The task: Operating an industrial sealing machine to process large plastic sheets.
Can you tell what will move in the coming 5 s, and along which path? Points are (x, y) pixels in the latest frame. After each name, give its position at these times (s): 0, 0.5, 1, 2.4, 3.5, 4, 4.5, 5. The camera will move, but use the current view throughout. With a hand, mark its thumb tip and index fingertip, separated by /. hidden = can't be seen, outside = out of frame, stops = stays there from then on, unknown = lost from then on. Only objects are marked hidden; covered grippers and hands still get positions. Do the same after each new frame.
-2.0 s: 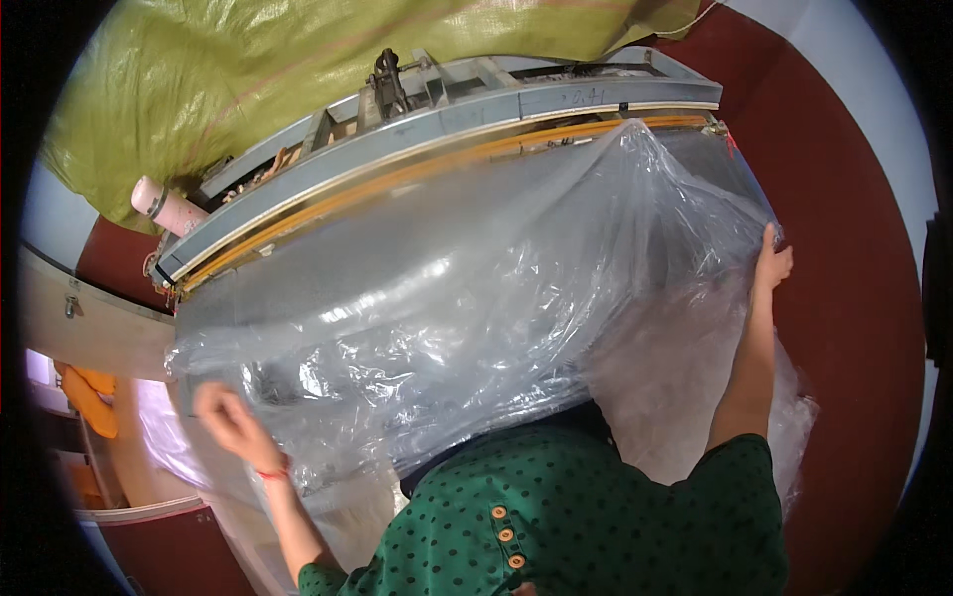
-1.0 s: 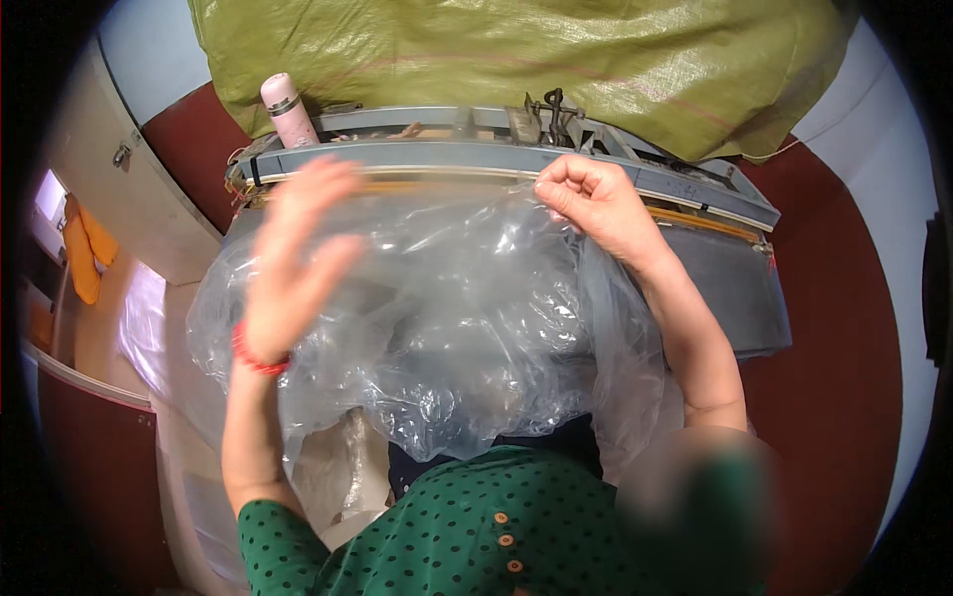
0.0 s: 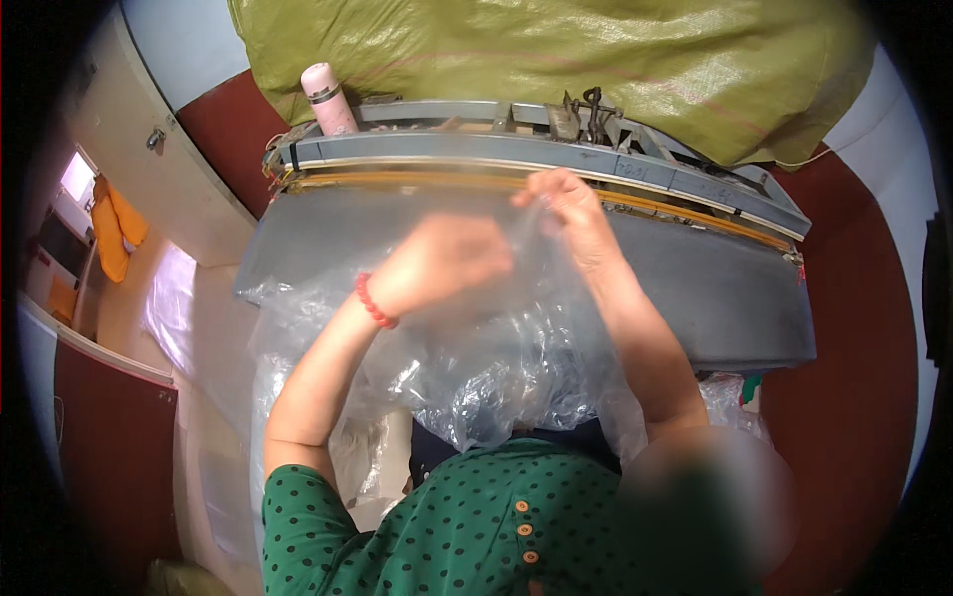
large clear plastic sheet: (491, 350) (525, 404) (470, 405) (617, 364) (673, 363) (588, 363) (509, 376) (470, 328)
left hand: (499, 263)/(488, 257) (326, 421)/(337, 421) (217, 381)/(214, 384) (554, 251)/(553, 257) (675, 382)/(690, 381) (514, 311)/(537, 291) (294, 356)/(302, 338) (164, 242)/(158, 242)
right hand: (550, 190)/(544, 191) (833, 389)/(827, 387) (835, 360)/(835, 361) (797, 299)/(793, 303) stops

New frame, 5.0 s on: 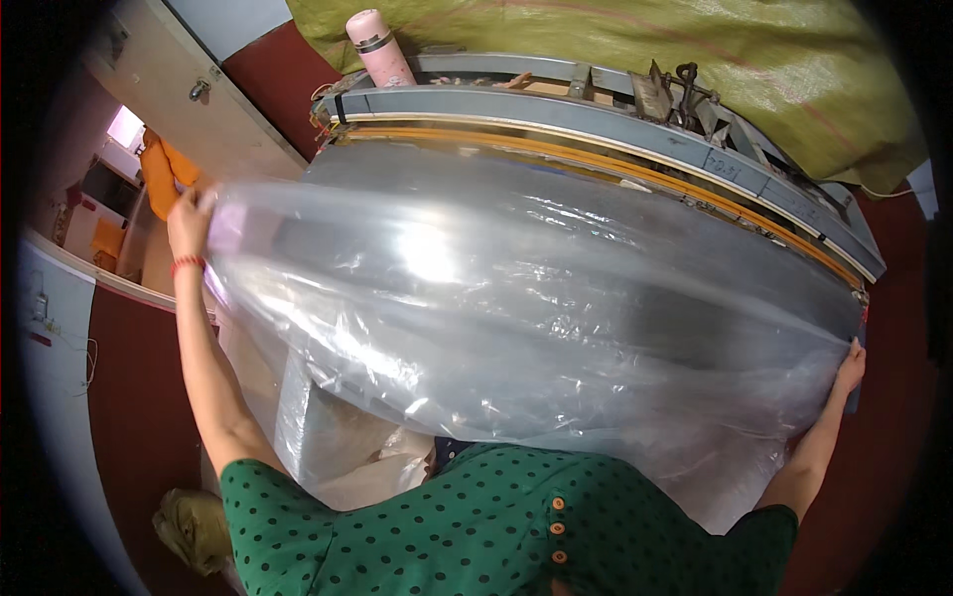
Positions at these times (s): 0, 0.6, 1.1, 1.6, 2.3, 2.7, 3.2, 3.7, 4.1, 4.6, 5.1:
large clear plastic sheet: (521, 320) (543, 305) (544, 316) (564, 323) (635, 304) (641, 294) (635, 291) (621, 315) (563, 337) (572, 347) (615, 375)
left hand: (200, 197)/(194, 197) (356, 218)/(359, 202) (423, 201)/(419, 190) (430, 186)/(424, 181) (377, 123)/(384, 127) (382, 132)/(382, 139) (355, 136)/(362, 135) (463, 165)/(462, 172) (448, 217)/(440, 212) (320, 255)/(319, 251) (424, 227)/(432, 200)
right hand: (857, 338)/(855, 345) (862, 348)/(860, 355) (864, 352)/(859, 354) (886, 395)/(882, 390) (881, 319)/(876, 318) (848, 273)/(846, 280) (861, 282)/(854, 282) (890, 365)/(890, 365) (563, 228)/(578, 191) (852, 335)/(850, 336) (858, 370)/(858, 377)

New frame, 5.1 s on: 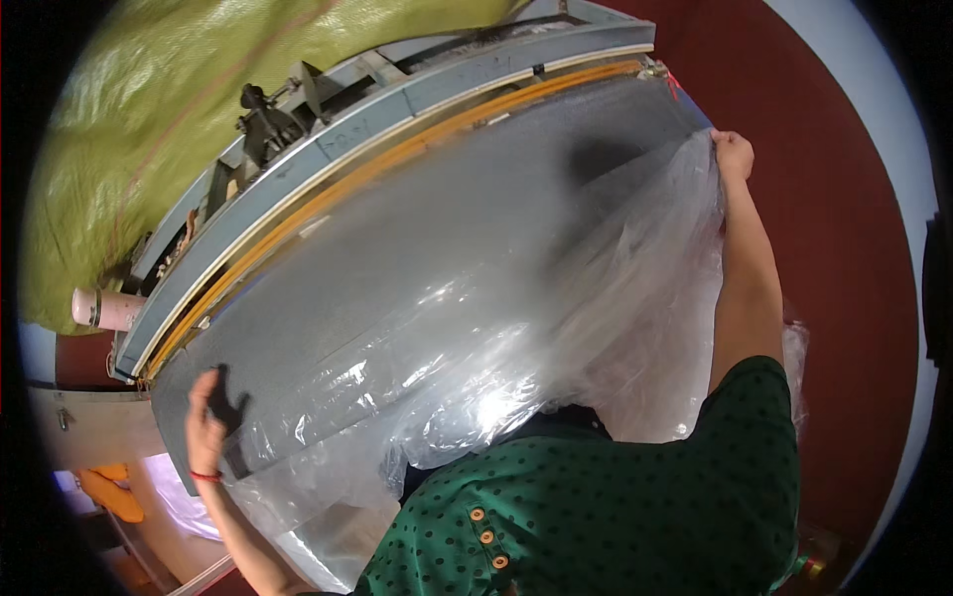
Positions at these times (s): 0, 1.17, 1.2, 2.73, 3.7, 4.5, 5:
large clear plastic sheet: (491, 343) (532, 307) (531, 306) (367, 386) (398, 387) (422, 299) (388, 314)
left hand: (223, 420)/(215, 388) (518, 299)/(514, 247) (574, 322)/(579, 262) (221, 477)/(194, 457) (234, 396)/(227, 394) (159, 352)/(165, 360) (157, 361)/(161, 357)
right hand: (715, 133)/(721, 137) (716, 134)/(724, 139) (712, 130)/(720, 136) (715, 124)/(721, 127) (775, 128)/(771, 127) (632, 66)/(637, 72) (655, 58)/(661, 61)

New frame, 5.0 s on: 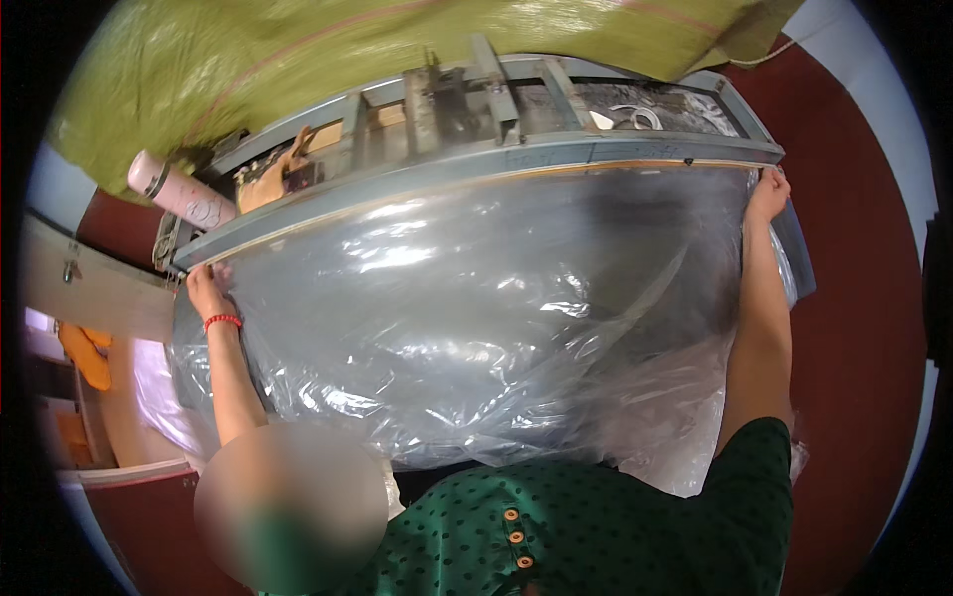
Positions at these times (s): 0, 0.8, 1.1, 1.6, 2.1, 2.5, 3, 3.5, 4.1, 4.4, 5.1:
large clear plastic sheet: (484, 313) (409, 391) (449, 416) (509, 361) (524, 348) (544, 378) (556, 376) (569, 378) (519, 312) (509, 310) (555, 357)
left hand: (201, 265)/(206, 263) (251, 441)/(253, 442) (183, 419)/(186, 409) (213, 314)/(201, 297) (482, 325)/(490, 258) (530, 485)/(563, 445) (557, 376)/(548, 323) (521, 283)/(512, 275) (295, 215)/(296, 224) (271, 230)/(270, 233) (427, 265)/(422, 270)
right hand: (767, 165)/(771, 168) (546, 190)/(550, 191) (805, 253)/(804, 254) (797, 253)/(799, 257) (794, 253)/(798, 257) (795, 251)/(799, 253) (796, 251)/(798, 257) (836, 274)/(834, 273) (688, 158)/(691, 162) (693, 162)/(698, 161) (799, 236)/(809, 230)

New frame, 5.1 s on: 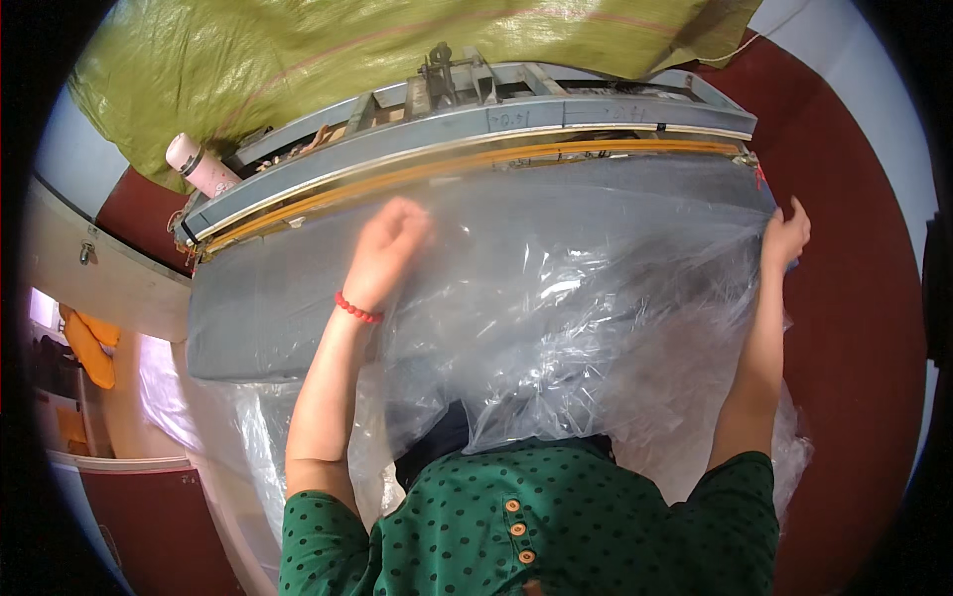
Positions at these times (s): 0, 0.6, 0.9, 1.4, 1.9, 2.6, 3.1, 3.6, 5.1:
large clear plastic sheet: (543, 313) (483, 358) (466, 369) (403, 358) (433, 335) (574, 321) (542, 346) (455, 373) (441, 340)
left hand: (425, 220)/(422, 225) (412, 246)/(392, 250) (395, 277)/(385, 281) (146, 358)/(146, 360) (221, 285)/(208, 274) (676, 272)/(676, 252) (540, 480)/(598, 478) (233, 429)/(243, 409) (286, 270)/(280, 268)
right hand: (777, 202)/(786, 195) (446, 244)/(440, 243) (416, 237)/(409, 238) (711, 172)/(706, 173) (781, 219)/(786, 225) (764, 208)/(767, 217) (763, 204)/(765, 212) (767, 203)/(771, 211) (828, 228)/(821, 225)

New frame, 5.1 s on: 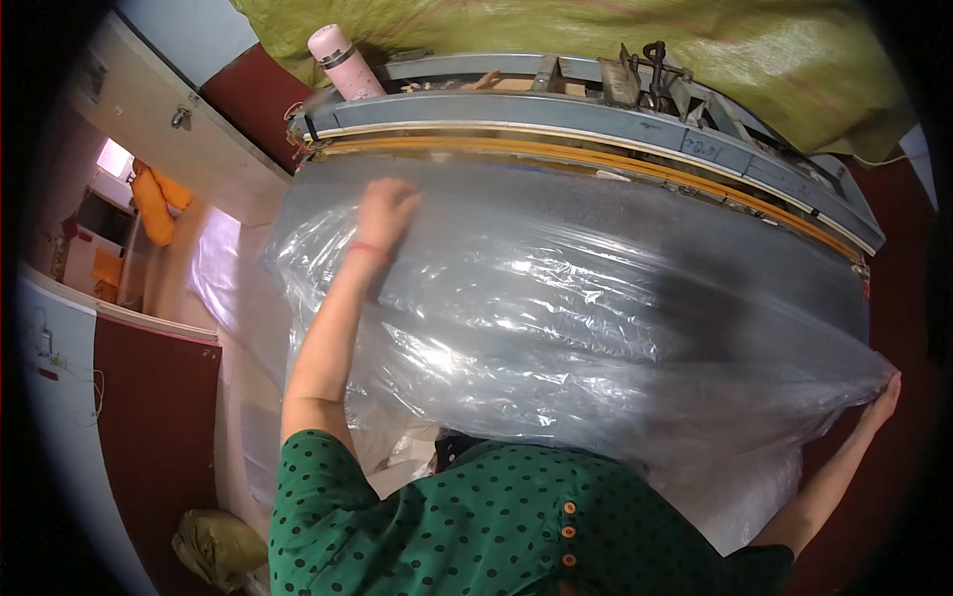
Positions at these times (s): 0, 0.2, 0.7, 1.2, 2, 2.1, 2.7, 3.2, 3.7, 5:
large clear plastic sheet: (551, 328) (590, 311) (636, 292) (617, 290) (528, 320) (571, 341) (597, 339) (606, 329) (603, 329) (608, 297)
left hand: (416, 197)/(410, 192) (409, 170)/(406, 168) (360, 140)/(361, 150) (358, 141)/(364, 142) (317, 240)/(315, 232) (357, 272)/(356, 251) (442, 267)/(437, 245) (455, 183)/(454, 180) (467, 194)/(463, 192) (401, 140)/(402, 148)
right hand: (899, 374)/(894, 367) (899, 355)/(893, 350) (853, 254)/(852, 261) (868, 269)/(867, 268) (717, 254)/(723, 255) (811, 309)/(816, 316) (839, 335)/(840, 346) (839, 338)/(840, 349) (842, 357)/(842, 367) (831, 243)/(828, 249)

